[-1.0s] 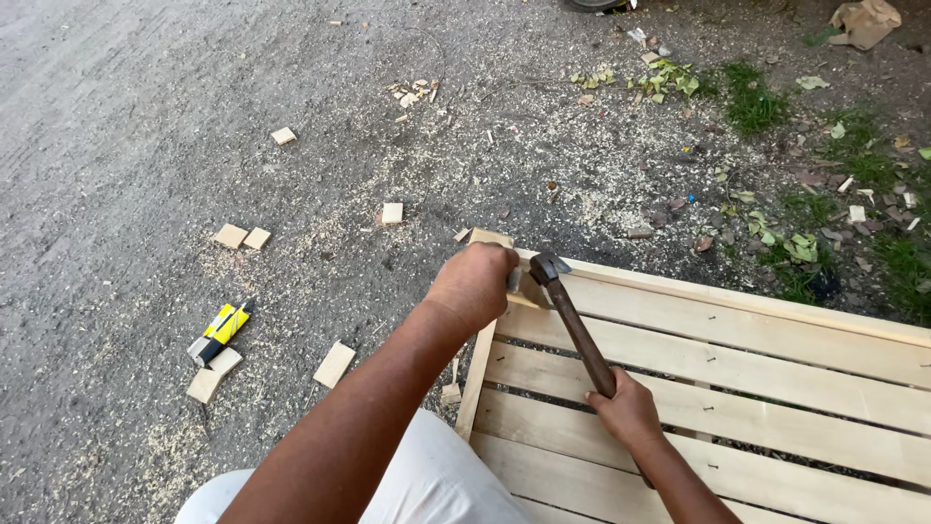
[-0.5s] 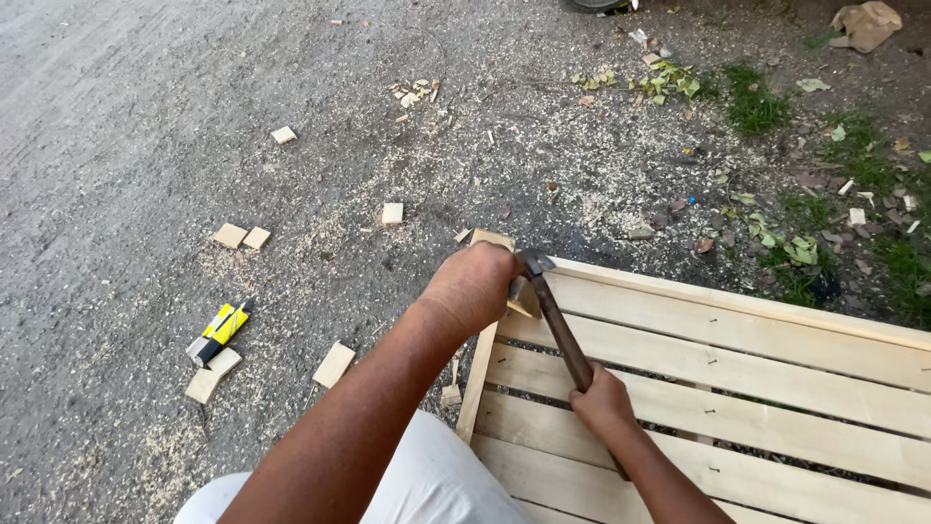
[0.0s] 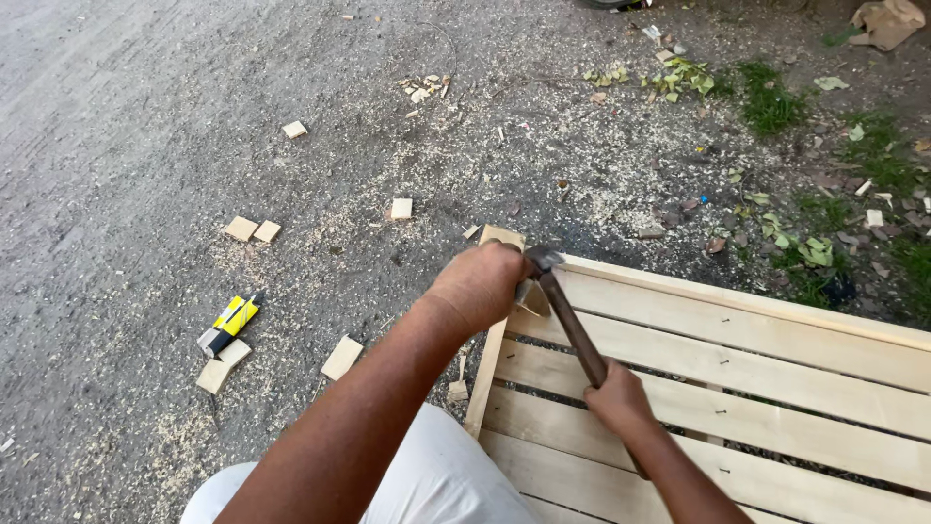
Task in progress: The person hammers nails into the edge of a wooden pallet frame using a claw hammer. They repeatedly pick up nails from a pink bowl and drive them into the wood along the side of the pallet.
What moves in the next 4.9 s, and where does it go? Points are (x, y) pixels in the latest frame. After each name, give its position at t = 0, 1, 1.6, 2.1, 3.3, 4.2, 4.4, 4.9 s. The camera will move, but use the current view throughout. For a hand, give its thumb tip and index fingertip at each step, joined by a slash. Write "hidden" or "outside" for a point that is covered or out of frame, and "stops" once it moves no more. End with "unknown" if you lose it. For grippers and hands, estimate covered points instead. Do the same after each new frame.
claw hammer with brown handle: (577, 338) (588, 335) (586, 351) (595, 386) (582, 341) (594, 332) (585, 322) (586, 327)
metal putty knife: (528, 294) (525, 298) (514, 339) (513, 348) hidden (562, 376) (569, 375) (555, 380)
left hand: (509, 288)/(517, 288) (499, 287)/(516, 283) (487, 342)/(498, 334) (482, 353)/(493, 348) (528, 383)/(538, 374) (528, 386)/(537, 374) (531, 382)/(541, 371) (521, 389)/(532, 383)
right hand: (586, 389)/(596, 366) (586, 376)/(600, 371) (579, 387)/(587, 373) (582, 420)/(598, 419) (567, 352)/(584, 352) (573, 331)/(590, 338) (564, 321)/(581, 329) (567, 330)/(583, 336)

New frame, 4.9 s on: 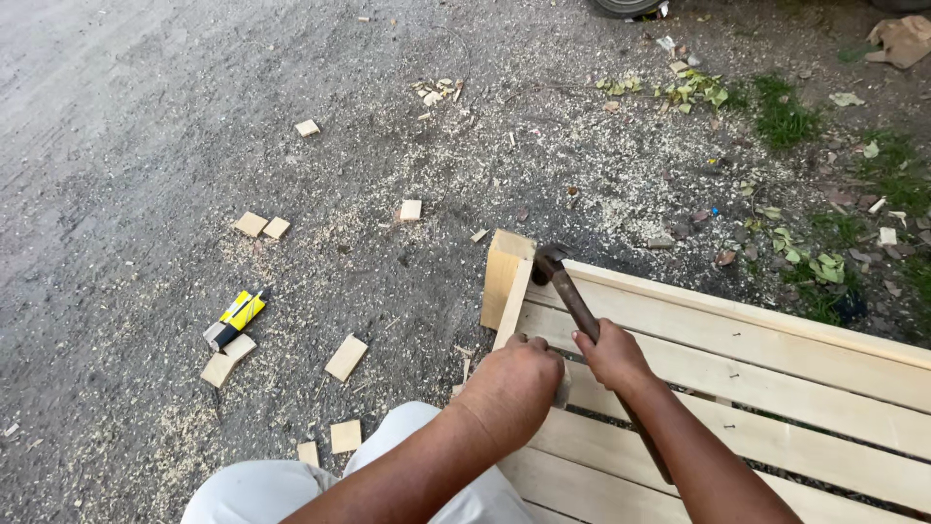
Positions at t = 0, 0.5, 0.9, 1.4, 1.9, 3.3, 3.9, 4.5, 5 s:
claw hammer with brown handle: (594, 336) (603, 383) (602, 383) (599, 383) (590, 385) (591, 387) (593, 380) (604, 370) (611, 370)
metal putty knife: (563, 389) (564, 406) (561, 401) (565, 405) stops
left hand: (529, 397)/(540, 391) (534, 414)/(544, 406) (530, 404)/(539, 394) (530, 408)/(542, 396) (533, 412)/(545, 398) (532, 415)/(545, 398) stops
right hand: (575, 339)/(591, 345) (583, 379)/(594, 387) (583, 384)/(596, 391) (579, 386)/(588, 395) (574, 390)/(582, 400) (577, 386)/(588, 391) (580, 382)/(594, 389) (584, 373)/(598, 385) (590, 373)/(606, 386)

